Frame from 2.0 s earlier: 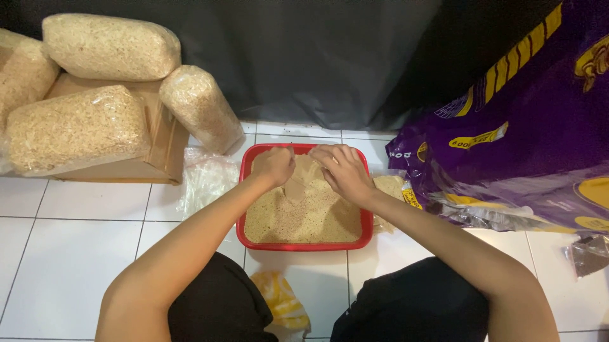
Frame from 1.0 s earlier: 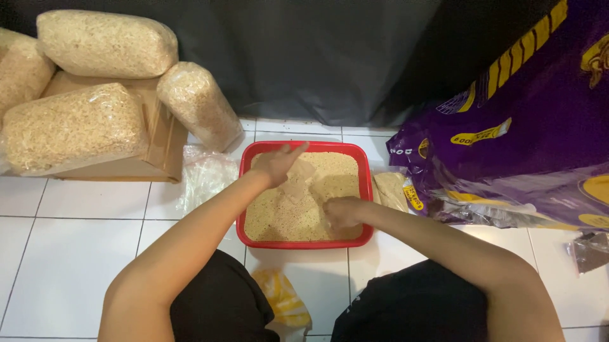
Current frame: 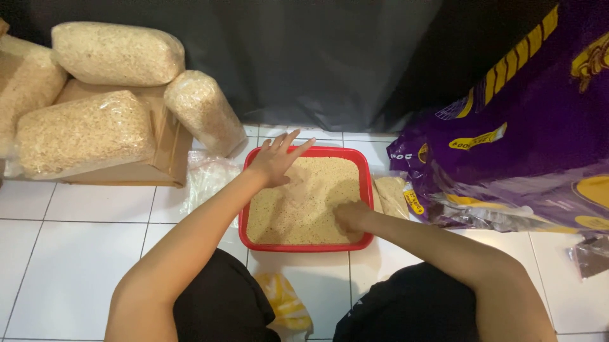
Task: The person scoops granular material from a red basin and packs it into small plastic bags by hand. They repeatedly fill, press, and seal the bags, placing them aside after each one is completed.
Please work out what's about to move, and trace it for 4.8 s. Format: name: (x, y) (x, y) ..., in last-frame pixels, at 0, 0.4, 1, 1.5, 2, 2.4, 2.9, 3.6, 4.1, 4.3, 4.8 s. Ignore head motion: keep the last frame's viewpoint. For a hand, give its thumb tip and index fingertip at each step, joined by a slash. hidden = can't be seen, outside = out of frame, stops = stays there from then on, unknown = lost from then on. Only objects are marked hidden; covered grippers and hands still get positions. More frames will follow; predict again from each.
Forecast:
small clear plastic bag of grain: (296, 186) (293, 193) (291, 194) (297, 192) (301, 185) (300, 176) (298, 180) (299, 181) (302, 183) (305, 182) (308, 183)
small clear scoop cup: hidden hidden hidden hidden hidden hidden hidden (314, 201) (321, 215) (328, 208) (336, 167)
left hand: (288, 180)/(314, 140) (296, 181)/(295, 180) (289, 178)/(289, 181) (294, 175)/(296, 181) (287, 180)/(287, 185) (286, 187)/(285, 184) (282, 193)/(283, 187) (295, 171)/(291, 164) (290, 175)/(290, 178) (295, 173)/(295, 175) (296, 176)/(296, 179)
right hand: (345, 233)/(344, 228) (352, 237)/(349, 231) (344, 235)/(342, 223) (344, 235)/(345, 226) (350, 239)/(346, 223) (337, 230)/(340, 221) (341, 217)/(342, 222) (323, 232)/(317, 222) (318, 230)/(316, 212) (330, 218)/(323, 203) (336, 182)/(335, 162)

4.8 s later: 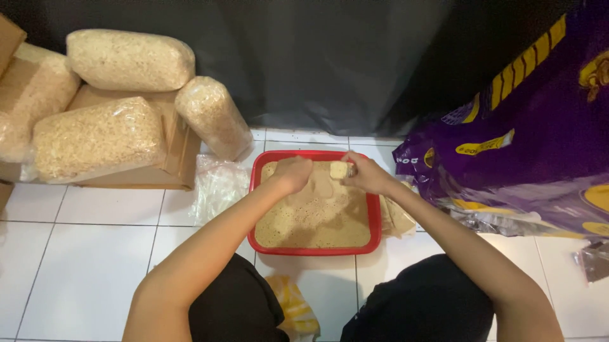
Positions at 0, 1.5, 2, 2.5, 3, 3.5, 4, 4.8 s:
small clear scoop cup: (341, 170) (328, 162) (326, 166) (322, 167) (324, 163) stops
left hand: (302, 179)/(301, 182) (304, 168)/(300, 172) (301, 164)/(298, 173) (301, 166)/(301, 163) (299, 165)/(299, 169) (300, 166)/(298, 169) (302, 167)/(299, 164) (306, 165)/(301, 157)
right hand: (341, 185)/(340, 165) (332, 178)/(330, 156) (332, 179)/(327, 157) (328, 180)/(323, 157) (329, 177)/(325, 153) stops

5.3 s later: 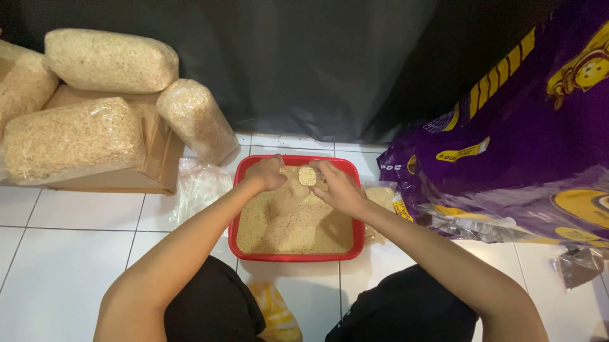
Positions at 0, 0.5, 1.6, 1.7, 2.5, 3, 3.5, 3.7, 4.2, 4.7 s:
left hand: (286, 179)/(283, 169) (287, 180)/(285, 169) (284, 179)/(283, 171) (285, 178)/(283, 176) (289, 177)/(290, 185) (293, 182)/(291, 187) (287, 175)/(287, 179) stops

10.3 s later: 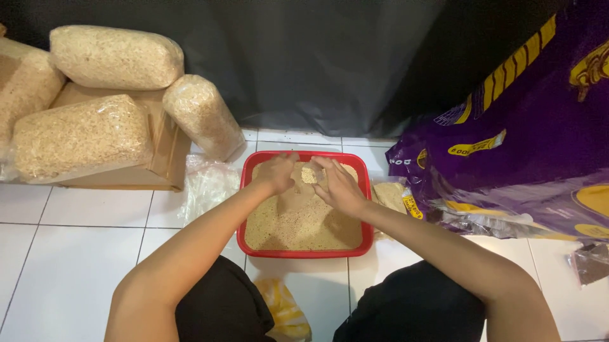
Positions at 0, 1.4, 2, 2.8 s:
left hand: (291, 184)/(296, 160) (291, 177)/(288, 177) stops
right hand: (316, 186)/(314, 158) (317, 181)/(304, 169) stops

